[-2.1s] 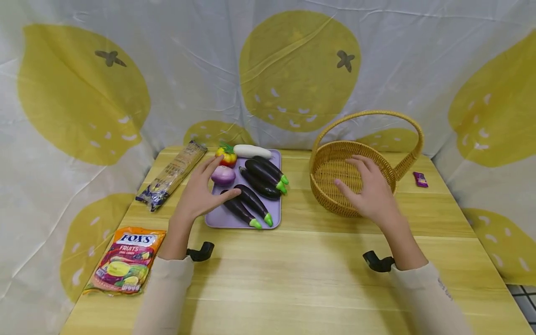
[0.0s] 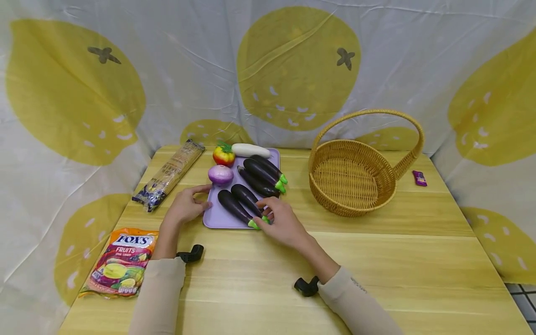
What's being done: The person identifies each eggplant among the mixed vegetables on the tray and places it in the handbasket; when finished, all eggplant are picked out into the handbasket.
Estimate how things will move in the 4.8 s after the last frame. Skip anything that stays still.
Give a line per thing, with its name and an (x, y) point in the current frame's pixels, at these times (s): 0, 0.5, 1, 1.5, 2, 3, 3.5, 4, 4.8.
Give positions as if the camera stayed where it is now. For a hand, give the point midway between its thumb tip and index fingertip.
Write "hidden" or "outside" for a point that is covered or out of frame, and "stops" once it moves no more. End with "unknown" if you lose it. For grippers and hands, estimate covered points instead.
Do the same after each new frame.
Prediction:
dark purple eggplant with green stem: (235, 207) (235, 207) (233, 208) (234, 207) (241, 200) (321, 170) (346, 163) stops
right hand: (249, 214) (238, 215) (232, 212) (232, 210) (240, 204) (323, 174) (349, 166) (348, 165) (344, 163)

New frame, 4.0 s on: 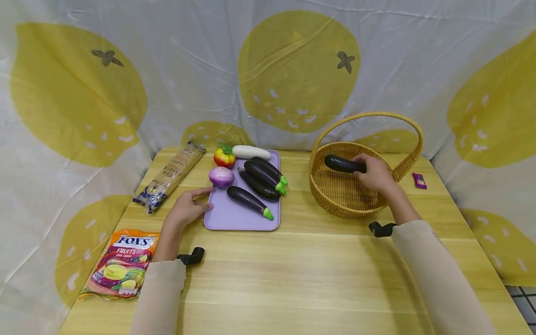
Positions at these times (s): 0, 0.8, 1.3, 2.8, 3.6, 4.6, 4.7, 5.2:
right hand: (348, 167) (344, 165) (347, 161) (265, 199) (254, 205) (245, 200) stops

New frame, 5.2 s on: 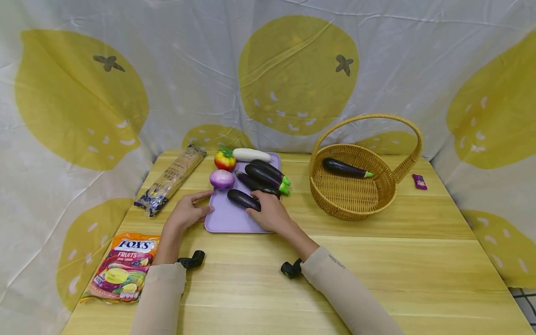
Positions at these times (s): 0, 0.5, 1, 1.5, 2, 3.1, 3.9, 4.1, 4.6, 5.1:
dark purple eggplant with green stem: (247, 201) (248, 199) (261, 192) (305, 181) (346, 172) (347, 175) (343, 177) stops
right hand: (243, 201) (244, 200) (259, 192) (301, 182) (346, 174) (344, 176) (344, 177) (345, 175) (339, 172) (306, 177)

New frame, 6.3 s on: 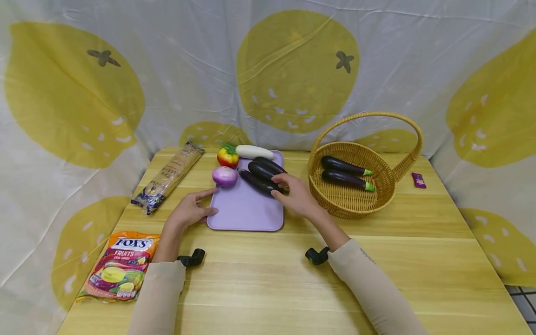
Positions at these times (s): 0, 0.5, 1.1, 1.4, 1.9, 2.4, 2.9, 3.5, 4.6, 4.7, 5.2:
long dark eggplant with gray tip: (261, 185) (261, 184) (259, 185) (258, 186) (259, 186) (265, 180) (287, 175) (330, 179) (342, 185) stops
right hand: (266, 186) (263, 186) (255, 187) (254, 187) (256, 187) (266, 182) (291, 178) (336, 183) (346, 187) stops

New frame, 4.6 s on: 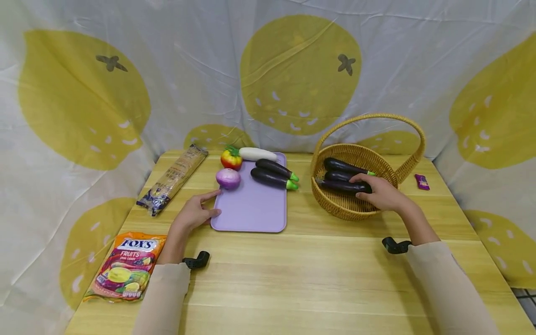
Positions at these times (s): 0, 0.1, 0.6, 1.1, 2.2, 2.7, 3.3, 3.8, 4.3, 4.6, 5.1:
right hand: (349, 188) (349, 189) (349, 188) (348, 182) (285, 175) (270, 177) (267, 179) (266, 178) (262, 177) (259, 179) (258, 178)

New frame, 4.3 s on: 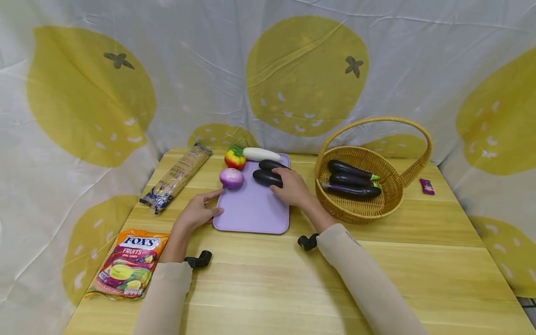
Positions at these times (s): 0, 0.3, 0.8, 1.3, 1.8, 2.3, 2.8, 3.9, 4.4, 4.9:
dark purple eggplant with green stem: (271, 180) (269, 183) (269, 180) (274, 178) (306, 181) (351, 184) (356, 188) (354, 204) stops
right hand: (266, 178) (263, 180) (261, 178) (268, 177) (300, 179) (343, 184) (352, 191) (348, 190) (327, 188) (294, 182)

